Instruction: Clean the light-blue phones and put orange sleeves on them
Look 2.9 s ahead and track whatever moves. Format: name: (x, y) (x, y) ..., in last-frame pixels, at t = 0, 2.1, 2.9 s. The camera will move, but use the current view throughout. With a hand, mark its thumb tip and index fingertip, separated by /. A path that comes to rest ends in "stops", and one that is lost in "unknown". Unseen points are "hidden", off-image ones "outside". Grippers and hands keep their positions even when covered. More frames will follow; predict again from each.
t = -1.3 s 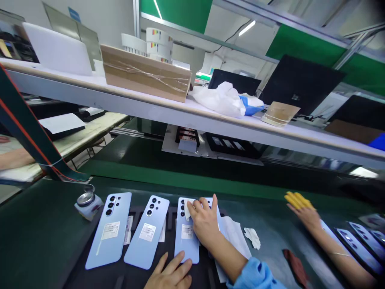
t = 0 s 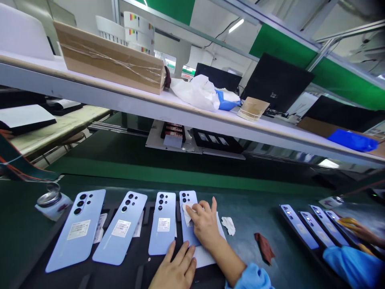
small white wiping cloth: (187, 215) (187, 206) (188, 206)
right hand: (194, 215)/(186, 207) (193, 207)/(187, 199) (192, 208)/(188, 200)

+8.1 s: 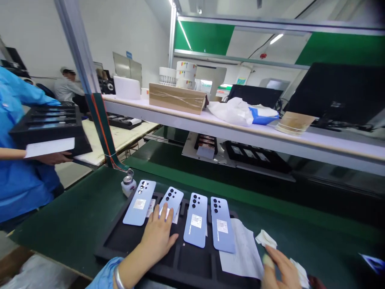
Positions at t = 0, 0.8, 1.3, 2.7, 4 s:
light-blue phone: (170, 205) (169, 198) (175, 201) (174, 197) (173, 201)
light-blue phone: (196, 220) (196, 220) (196, 220) (197, 210) (193, 206)
left hand: (170, 231)/(171, 209) (164, 192)/(164, 186) (168, 202)/(170, 194) (173, 214)/(169, 198) (174, 225)/(189, 213)

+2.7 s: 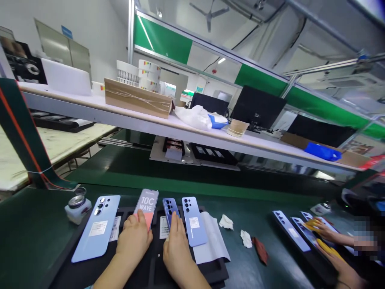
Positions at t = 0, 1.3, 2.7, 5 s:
light-blue phone: (194, 221) (194, 221) (194, 211) (194, 211)
left hand: (146, 227)/(140, 210) (148, 239)/(163, 221) (147, 239)/(167, 227) unknown
right hand: (171, 245)/(174, 214) (180, 221)/(176, 211) (201, 227)/(190, 211) (178, 242)/(174, 216)

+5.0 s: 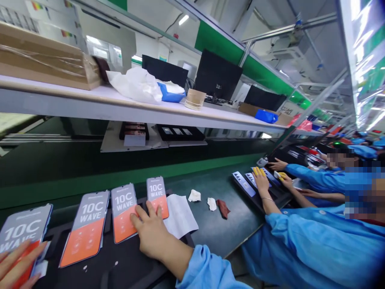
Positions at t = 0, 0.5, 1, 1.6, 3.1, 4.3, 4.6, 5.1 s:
small white wiping cloth: (194, 196) (194, 196) (193, 198) (159, 179) (149, 182) (149, 212) (154, 177) (149, 212)
right hand: (140, 239)/(131, 214) (169, 234)/(157, 218) (198, 201)/(190, 195) (163, 180)/(156, 180) (152, 180)/(145, 182) (155, 209)/(150, 214) (154, 178)/(148, 179) (155, 213)/(149, 217)

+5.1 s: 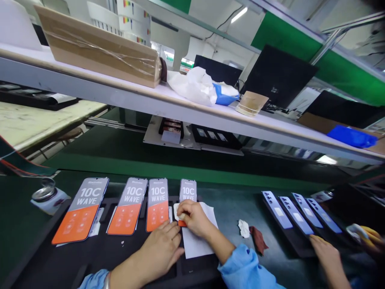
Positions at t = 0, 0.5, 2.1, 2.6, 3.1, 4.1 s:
small white wiping cloth: (177, 211) (188, 228) hidden (181, 184) (184, 199) (199, 204)
left hand: (183, 249)/(183, 237) (170, 225)/(188, 208) unknown
right hand: (184, 216)/(178, 218) (196, 235)/(189, 239) unknown

